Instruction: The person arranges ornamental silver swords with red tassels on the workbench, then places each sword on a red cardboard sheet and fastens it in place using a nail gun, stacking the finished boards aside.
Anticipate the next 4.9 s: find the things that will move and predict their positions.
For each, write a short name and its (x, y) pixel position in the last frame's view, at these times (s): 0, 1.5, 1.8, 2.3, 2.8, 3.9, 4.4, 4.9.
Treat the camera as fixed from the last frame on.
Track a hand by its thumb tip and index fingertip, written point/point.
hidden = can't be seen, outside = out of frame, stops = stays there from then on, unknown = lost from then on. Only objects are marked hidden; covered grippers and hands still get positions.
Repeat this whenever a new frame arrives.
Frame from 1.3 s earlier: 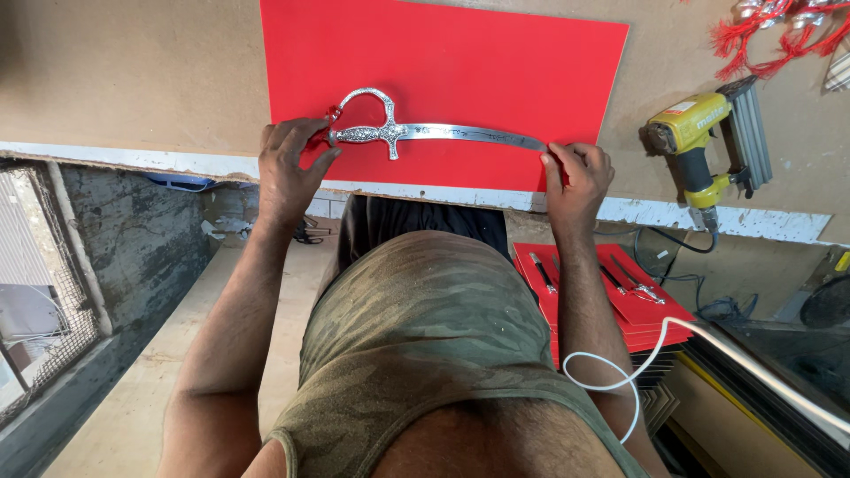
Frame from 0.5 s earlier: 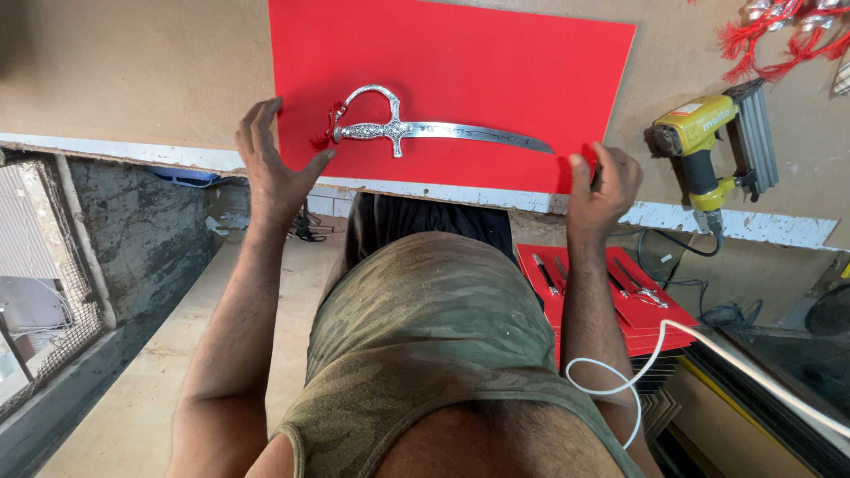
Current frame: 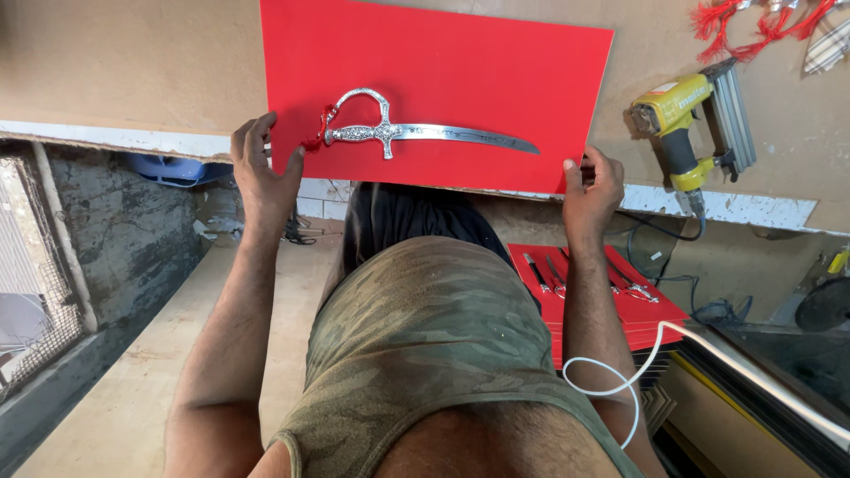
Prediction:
silver sword with red tassel: (422, 131) (448, 173) (454, 171) (483, 142) (472, 97) (479, 87) (478, 86) (449, 125)
red cardboard sheet: (433, 96) (452, 135) (452, 135) (486, 129) (491, 97) (501, 88) (503, 88) (441, 103)
yellow nail gun: (688, 129) (688, 129) (688, 129) (689, 123) (550, 199) (439, 176) (434, 172) (558, 289)
left hand: (321, 107)/(278, 40) (461, 211)/(485, 131) (454, 164)/(493, 126) (467, 185)/(505, 103) (427, 143)/(456, 62) (426, 134)/(448, 50) (433, 135)/(452, 45) (421, 185)/(456, 122)
right hand: (556, 118)/(581, 84) (527, 146)/(535, 135) (528, 147)/(538, 135) (671, 131)/(789, 41) (564, 173)/(580, 165) (469, 156)/(464, 152) (461, 151)/(452, 148) (572, 290)/(594, 272)

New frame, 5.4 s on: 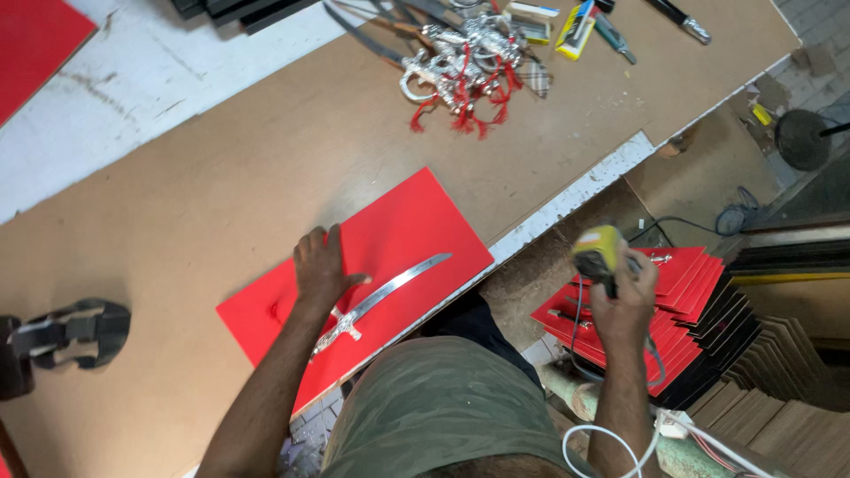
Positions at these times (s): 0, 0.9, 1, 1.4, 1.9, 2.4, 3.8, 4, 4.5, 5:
silver sword with red tassel: (372, 300) (281, 240) (294, 233) (333, 246) stops
red cardboard sheet: (356, 284) (298, 250) (308, 244) (342, 264) (343, 273) stops
yellow nail gun: (606, 260) (548, 145) (548, 145) (548, 145) (548, 145) (548, 145) (548, 145) (548, 145) (549, 151) (573, 129)
black scabbard with silver ends: (677, 15) (677, 15) (677, 15) (656, 32) (558, 132) (513, 278) (446, 312) (450, 271) (487, 186) (510, 168)
left hand: (386, 273)/(341, 198) (365, 235)/(360, 259) (367, 237)/(364, 261) (372, 259)/(375, 280) (547, 157)/(520, 131) (484, 328)/(465, 285) (405, 356)/(390, 321) (426, 304)/(412, 287) (499, 171)/(481, 155) (520, 156)/(502, 142)
right hand: (596, 273)/(618, 231) (626, 22)/outside outside (655, 19)/(662, 13) (556, 144)/(540, 118) (541, 268)/(520, 232) (454, 307)/(459, 278) (484, 240)/(494, 204) (548, 155)/(534, 130) (545, 149)/(557, 125)

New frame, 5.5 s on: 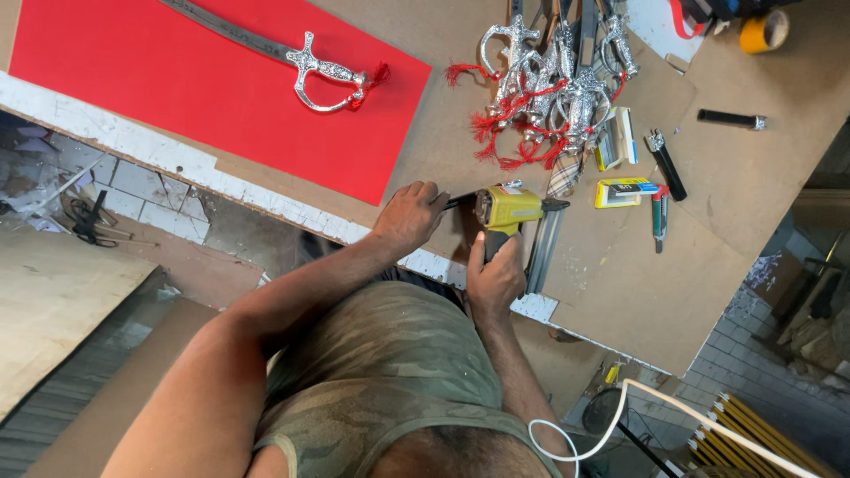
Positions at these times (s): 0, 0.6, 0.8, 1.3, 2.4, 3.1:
yellow nail gun: (514, 223) (510, 223) (509, 227) (507, 222) (552, 254) (513, 232)
black scabbard with silver ends: (454, 202) (458, 202) (460, 204) (460, 203) (507, 233) (482, 217)
left hand: (466, 204)/(473, 172) (468, 198)/(473, 170) (469, 201)/(474, 172) (466, 201)/(471, 177) (500, 247)/(503, 226) (490, 213)/(493, 199)
right hand: (472, 186)/(510, 188) (471, 193)/(501, 207) (474, 194)/(501, 210) (474, 201)/(497, 217) (524, 251)/(555, 243) (492, 231)/(522, 190)

